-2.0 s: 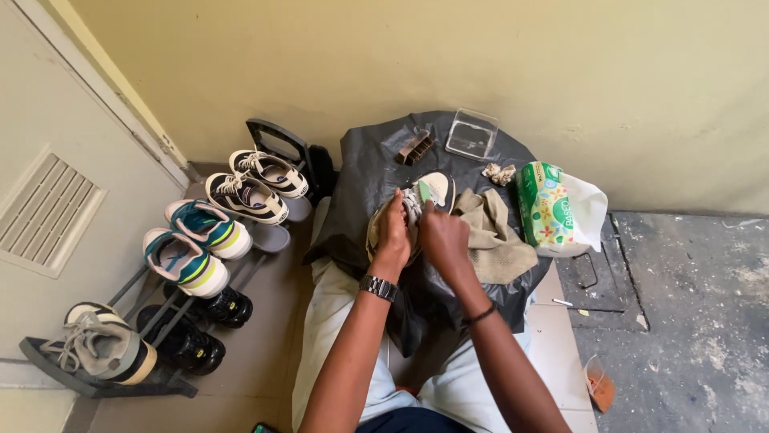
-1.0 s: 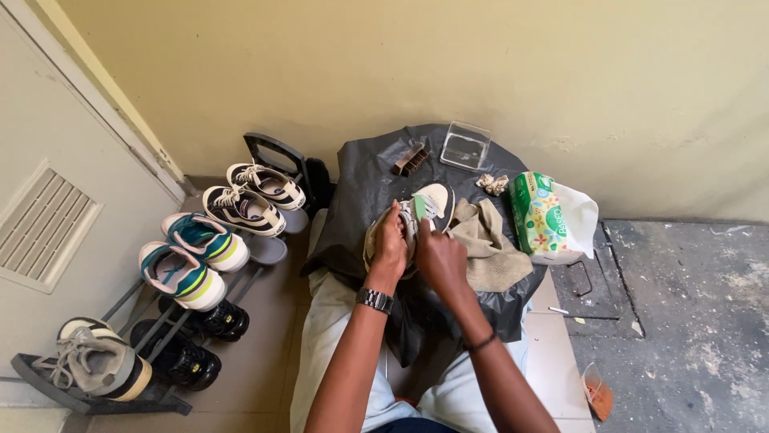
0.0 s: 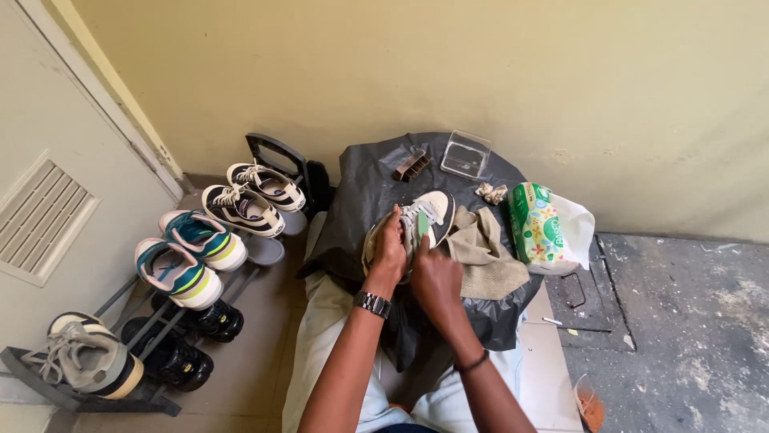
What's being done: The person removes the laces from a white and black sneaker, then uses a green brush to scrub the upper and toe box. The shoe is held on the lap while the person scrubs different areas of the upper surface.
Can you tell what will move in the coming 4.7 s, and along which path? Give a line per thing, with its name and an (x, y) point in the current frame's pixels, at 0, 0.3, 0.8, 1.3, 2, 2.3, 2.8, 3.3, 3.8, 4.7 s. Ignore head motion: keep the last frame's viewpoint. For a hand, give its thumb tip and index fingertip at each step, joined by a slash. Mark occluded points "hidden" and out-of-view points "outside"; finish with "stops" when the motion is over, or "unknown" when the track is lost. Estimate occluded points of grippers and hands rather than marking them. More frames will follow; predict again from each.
green scrub brush: (423, 226) (419, 204) (421, 208) (425, 233) (422, 238) (436, 202) (421, 229) (419, 222) (410, 204) (411, 226)
left hand: (399, 193)/(410, 208) (397, 190)/(398, 210) (400, 185)/(402, 207) (389, 202)/(396, 219) (390, 201)/(398, 211) (393, 206)/(398, 224) (389, 196)/(398, 213) stops
right hand: (412, 258)/(426, 238) (409, 236)/(419, 219) (417, 242)/(423, 220) (427, 275)/(428, 246) (423, 281)/(425, 253) (436, 229)/(439, 212) (426, 270)/(424, 239) (421, 259)/(420, 235) (418, 232)/(414, 216) (417, 265)/(415, 240)

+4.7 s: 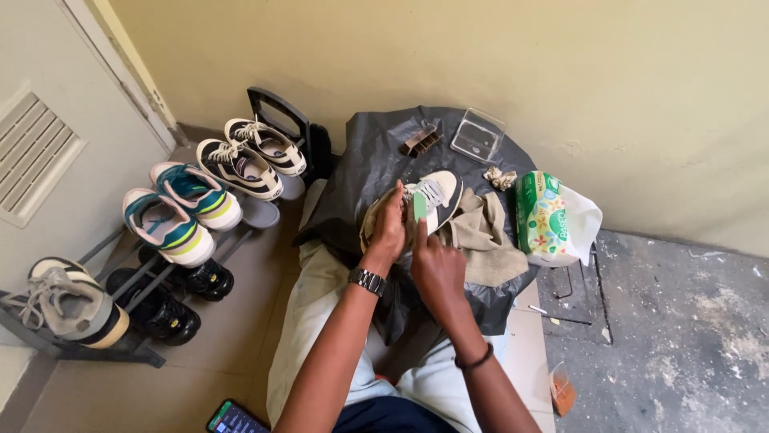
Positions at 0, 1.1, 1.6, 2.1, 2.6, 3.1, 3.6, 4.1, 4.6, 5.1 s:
green scrub brush: (419, 208) (429, 186) (436, 212) (426, 219) (435, 185) (433, 192) (428, 211) (430, 198) (432, 183) (422, 198)
left hand: (404, 178)/(411, 197) (401, 181)/(403, 187) (401, 182)/(407, 201) (401, 177)/(409, 191) (401, 177)/(401, 200) (398, 178)/(400, 202) (400, 180)/(400, 200) (397, 181)/(398, 204) stops
right hand: (421, 249)/(422, 223) (428, 217)/(431, 199) (433, 246)/(436, 223) (426, 262)/(426, 229) (435, 220)/(436, 196) (432, 228)/(436, 203) (426, 254)/(427, 224) (431, 236)/(430, 210) (431, 215)/(436, 199) (420, 238)/(424, 211)

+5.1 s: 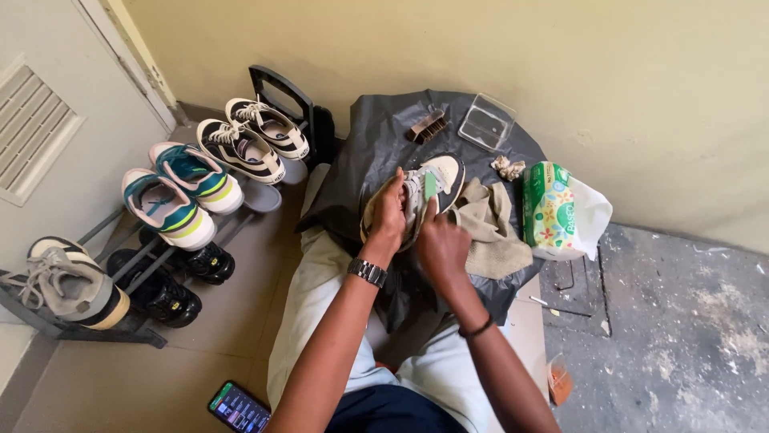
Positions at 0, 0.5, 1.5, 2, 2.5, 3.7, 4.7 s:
green scrub brush: (430, 188) (441, 167) (443, 164) (429, 205) (434, 179) (422, 208) (437, 174)
right hand: (427, 229)/(432, 201) (441, 200)/(443, 181) (444, 196)/(447, 178) (430, 244)/(427, 218) (433, 215)/(437, 189) (426, 251)/(423, 221) (442, 208)/(441, 185)

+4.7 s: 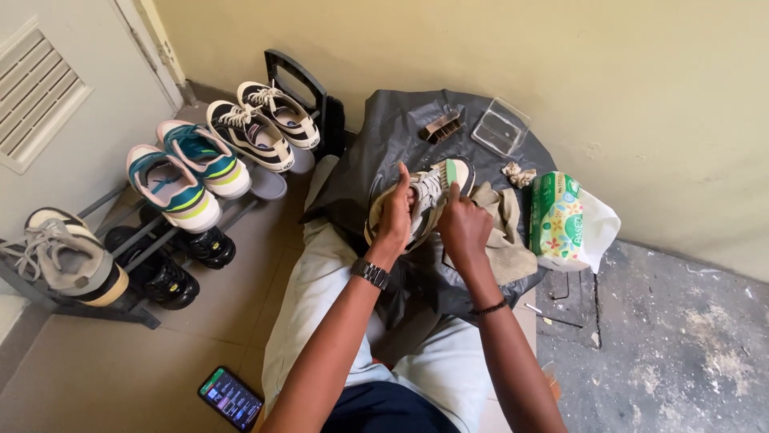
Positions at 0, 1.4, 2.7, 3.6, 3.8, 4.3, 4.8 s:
white and black sneaker: (421, 201) (422, 196) (417, 190) (419, 186) (418, 186) (413, 185) (410, 176)
green scrub brush: (451, 174) (453, 188) (446, 182) (445, 186) (433, 224) (443, 187) (494, 168)
left hand: (402, 167)/(420, 191) (437, 186)/(429, 189) (432, 190)/(413, 184) (428, 201)/(424, 199) (421, 208)/(417, 204) (413, 212)/(413, 203) (414, 207)/(411, 199)
right hand: (453, 209)/(453, 186) (444, 224)/(455, 198) (442, 214)/(448, 194) (439, 224)/(447, 197) (428, 272)/(434, 237) (434, 227)/(445, 198) (504, 196)/(499, 202)

